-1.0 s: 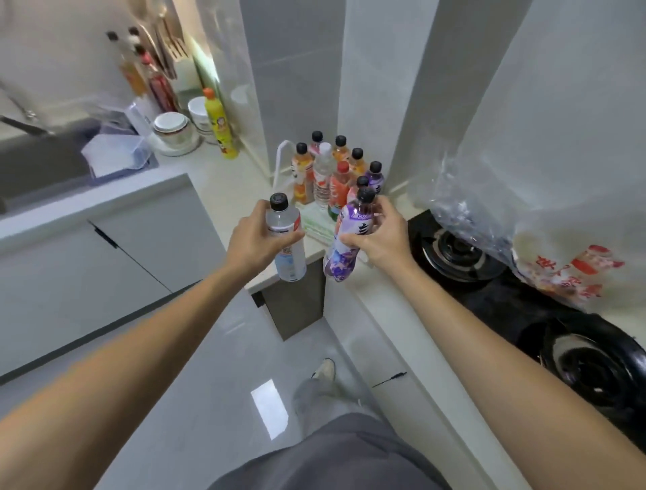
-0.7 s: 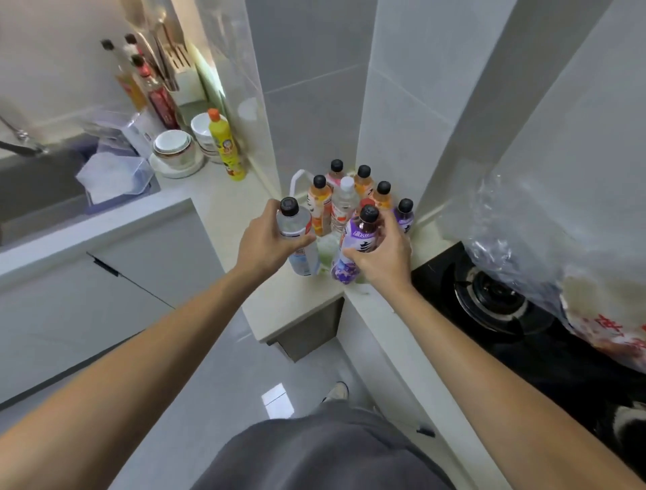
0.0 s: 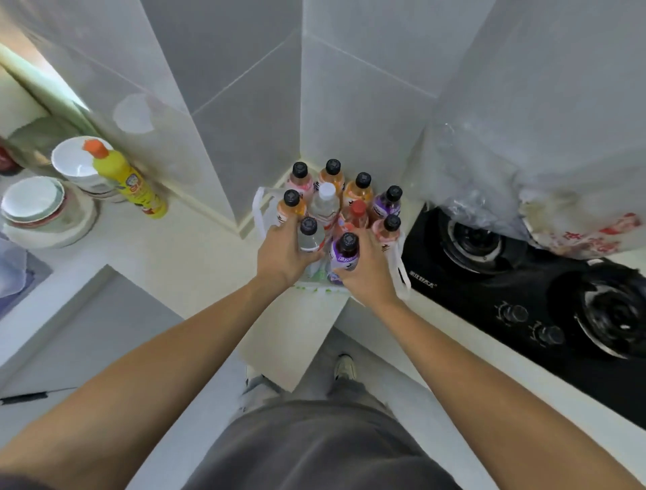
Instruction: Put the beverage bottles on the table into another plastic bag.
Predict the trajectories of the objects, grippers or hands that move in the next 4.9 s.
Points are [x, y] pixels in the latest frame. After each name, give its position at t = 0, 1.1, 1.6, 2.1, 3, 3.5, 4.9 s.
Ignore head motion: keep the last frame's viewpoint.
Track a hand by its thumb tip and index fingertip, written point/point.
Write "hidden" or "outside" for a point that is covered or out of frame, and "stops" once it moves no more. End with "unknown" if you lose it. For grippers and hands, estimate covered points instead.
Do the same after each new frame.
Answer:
clear bottle with black cap: [311, 249] [314, 248] [314, 248] [314, 248] [326, 239] hidden hidden
purple drink bottle with black cap: [343, 258] [344, 256] [344, 256] [344, 256] [358, 256] [413, 335] outside
white plastic bag with green print: [328, 265] [328, 265] [328, 262] [331, 237] [345, 227] [392, 297] outside
left hand: [326, 251]/[306, 219] [286, 216]/[246, 214] [291, 198]/[276, 209] [302, 129]/[300, 149] [325, 107]/[333, 119] [417, 136]/[412, 143] outside
right hand: [335, 271]/[345, 234] [368, 259]/[406, 243] [387, 257]/[395, 265] [429, 176]/[421, 178] [431, 153]/[430, 162] [519, 168]/[519, 186] outside

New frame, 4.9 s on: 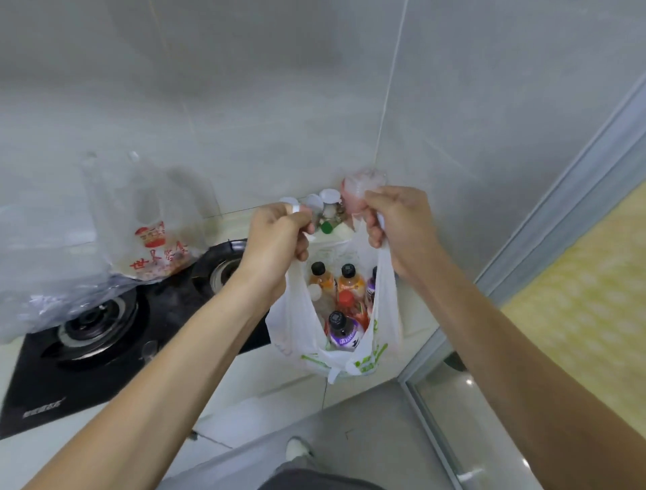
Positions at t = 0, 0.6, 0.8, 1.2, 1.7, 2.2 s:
purple drink bottle with black cap: [343, 331] [344, 243] [344, 231] [349, 224] [359, 237] [356, 240]
white plastic bag with green print: [336, 311] [342, 227] [340, 217] stops
left hand: [302, 220]/[311, 221] [318, 157]/[324, 156] [315, 149]/[320, 145] [315, 136]/[323, 145] [313, 154]/[321, 160] [320, 161]/[320, 174]
right hand: [364, 201]/[360, 213] [363, 148]/[360, 155] [356, 143]/[354, 149] [346, 145]/[345, 153] [352, 158]/[349, 167] [351, 163]/[350, 169]

